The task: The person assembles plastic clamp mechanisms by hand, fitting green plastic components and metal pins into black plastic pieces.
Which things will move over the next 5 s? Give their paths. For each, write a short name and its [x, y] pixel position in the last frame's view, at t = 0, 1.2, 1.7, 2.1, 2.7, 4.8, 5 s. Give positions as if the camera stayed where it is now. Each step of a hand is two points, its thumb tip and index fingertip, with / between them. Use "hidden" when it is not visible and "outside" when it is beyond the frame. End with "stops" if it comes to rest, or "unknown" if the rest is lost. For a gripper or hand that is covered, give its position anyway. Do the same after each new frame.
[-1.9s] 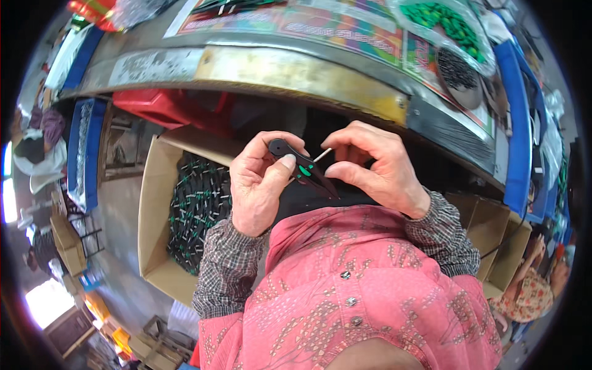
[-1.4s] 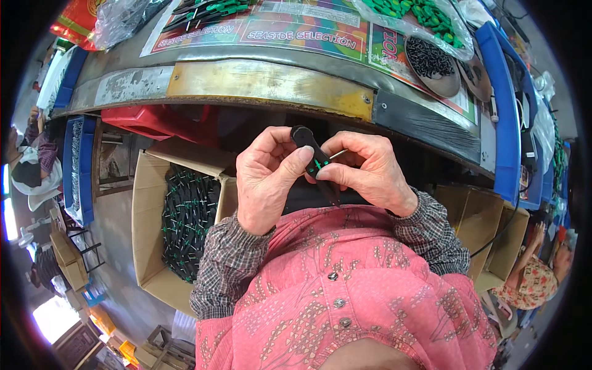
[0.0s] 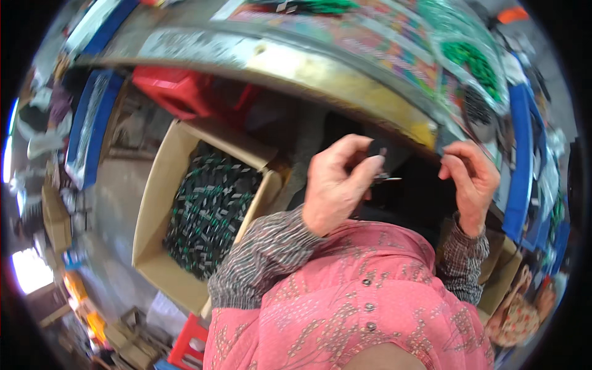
black plastic clamp with metal cross pin: [377, 168] [373, 166] [361, 159] [350, 163] [365, 189] [397, 213] [393, 213]
left hand: [377, 161]/[378, 152] [372, 168]/[368, 162] [355, 163]/[352, 158] [349, 161]/[349, 159] [372, 174]/[372, 169] [399, 207]/[399, 203] [396, 203]/[397, 201]
right hand: [447, 157]/[447, 151] [514, 129]/[516, 124] [517, 129]/[519, 128] [517, 132]/[520, 132] [511, 132]/[512, 128] [420, 197]/[426, 187] [420, 198]/[424, 189]

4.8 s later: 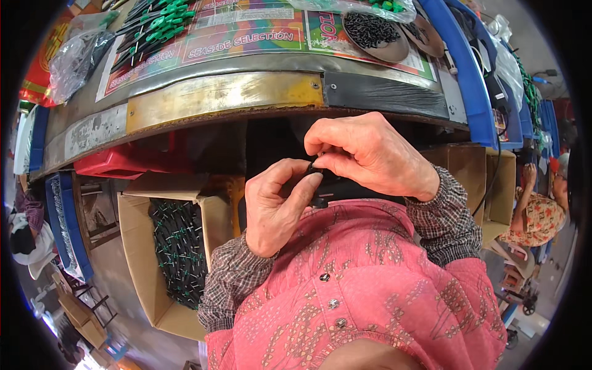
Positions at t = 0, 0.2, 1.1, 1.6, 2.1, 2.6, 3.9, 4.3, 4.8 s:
black plastic clamp with metal cross pin: [316, 186] [315, 186] [296, 179] [301, 184] [301, 183] [299, 184] [299, 183] [308, 188] [311, 191]
small thin metal spring: [320, 154] [319, 157] [296, 139] [296, 141] [290, 141] [291, 145] [293, 145] [303, 150] [309, 160]
left hand: [315, 179]/[315, 174] [313, 176]/[315, 172] [294, 158]/[302, 153] [292, 163]/[302, 155] [293, 165]/[300, 156] [299, 167]/[303, 160] [299, 167]/[303, 156] [309, 172]/[312, 164] [313, 176]/[314, 171]
right hand: [324, 161]/[323, 148] [327, 162]/[326, 150] [307, 191]/[307, 173] [308, 172]/[306, 173] [308, 172]/[305, 175] [308, 175]/[306, 179] [306, 179]/[308, 183] [309, 148]/[303, 142] [313, 153]/[310, 157]

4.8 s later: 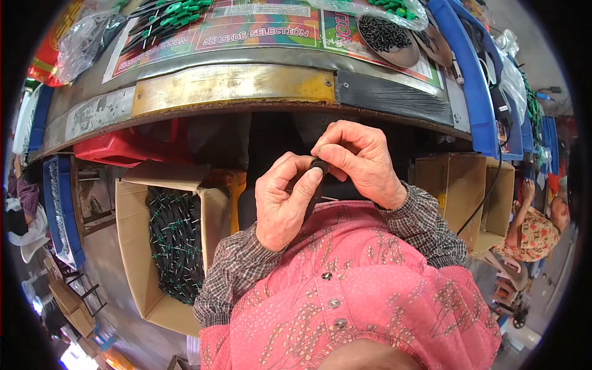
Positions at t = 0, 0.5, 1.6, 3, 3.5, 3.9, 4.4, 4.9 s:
black plastic clamp with metal cross pin: [316, 188] [318, 183] [310, 181] [310, 156] [303, 157] [303, 166] [307, 174] [318, 187]
green plastic connector: hidden hidden hidden hidden hidden outside [353, 105] [344, 137]
small thin metal spring: [316, 155] hidden [317, 149] [316, 123] [307, 124] [308, 130] [314, 132] hidden
left hand: [320, 172]/[320, 168] [320, 175]/[322, 172] [315, 166]/[313, 170] [313, 145]/[311, 147] [305, 145]/[303, 147] [303, 153]/[303, 153] [308, 159]/[310, 157] [321, 173]/[324, 169]
right hand: [322, 149]/[318, 153] [327, 156]/[324, 160] [320, 157]/[317, 156] outside [333, 4]/outside outside [360, 93]/[356, 85] [357, 126]/[349, 118]

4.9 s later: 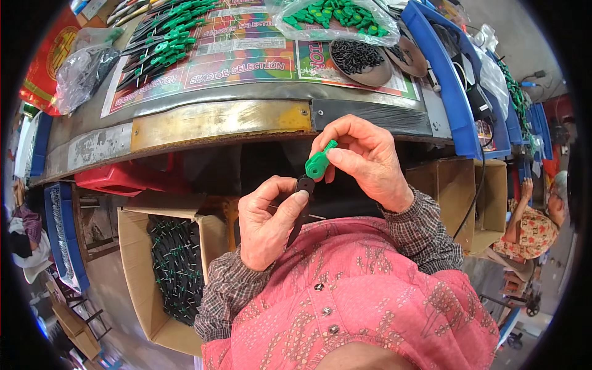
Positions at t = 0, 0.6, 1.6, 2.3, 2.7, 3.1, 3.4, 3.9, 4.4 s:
green plastic connector: [319, 162] [322, 170] [319, 185] [314, 182] [312, 176] [307, 163] [301, 159] [302, 157] [303, 162]
left hand: [303, 195]/[306, 191] [308, 201]/[310, 196] [312, 202]/[307, 197] [313, 199]/[310, 199] [309, 193]/[310, 190] [305, 180]/[303, 179] [300, 177]/[298, 175] [301, 176]/[301, 173] [301, 183]/[302, 180]
right hand: [330, 150]/[323, 144] [330, 154]/[323, 153] [321, 181]/[317, 175] [314, 168]/[313, 171] [321, 166]/[319, 160] [368, 88]/[370, 71] [359, 88]/[362, 71] [361, 94]/[365, 90] [312, 182]/[314, 171]

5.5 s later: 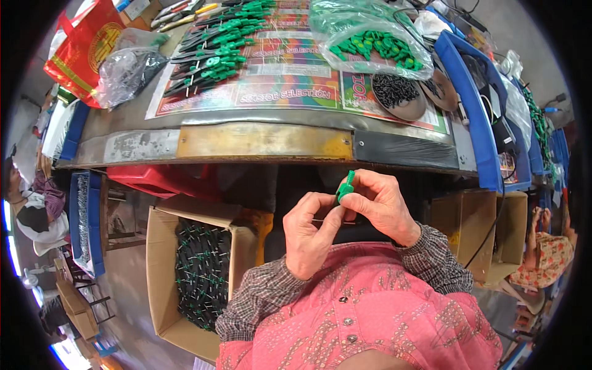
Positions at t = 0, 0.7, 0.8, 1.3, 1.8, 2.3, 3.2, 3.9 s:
black plastic clamp with metal cross pin: [338, 211] [315, 184] [287, 167] [203, 100] [183, 85] hidden hidden [183, 107]
green plastic connector: [345, 189] [333, 164] [306, 147] [218, 90] [211, 86] hidden hidden [209, 88]
left hand: [340, 208]/[340, 204] [312, 188]/[312, 165] [287, 171]/[285, 147] [209, 106]/[207, 89] [201, 98]/[203, 84] [179, 211]/[177, 205] [211, 224]/[202, 225] [221, 225]/[226, 216]
right hand: [344, 199]/[343, 194] [335, 174]/[334, 167] [338, 165]/[337, 157] [350, 149]/[347, 145] [352, 151]/[349, 146] [362, 141]/[356, 134] [360, 139]/[356, 134] [330, 186]/[326, 181]

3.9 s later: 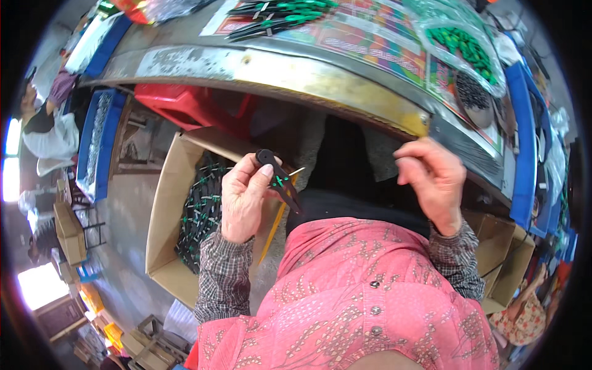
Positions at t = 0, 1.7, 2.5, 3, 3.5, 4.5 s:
black plastic clamp with metal cross pin: [279, 180] [398, 170] [418, 171] [420, 172] [415, 173] [413, 172]
left hand: [267, 168]/[275, 160] [404, 159]/[409, 155] [425, 154]/[424, 154] [428, 153]/[430, 151] [426, 156]/[428, 150] [418, 180]/[415, 146]
right hand: [402, 161]/[401, 155] [442, 176]/[447, 164] [493, 134]/[496, 131] [426, 191]/[431, 174] [422, 191]/[425, 180] [417, 189]/[419, 178]

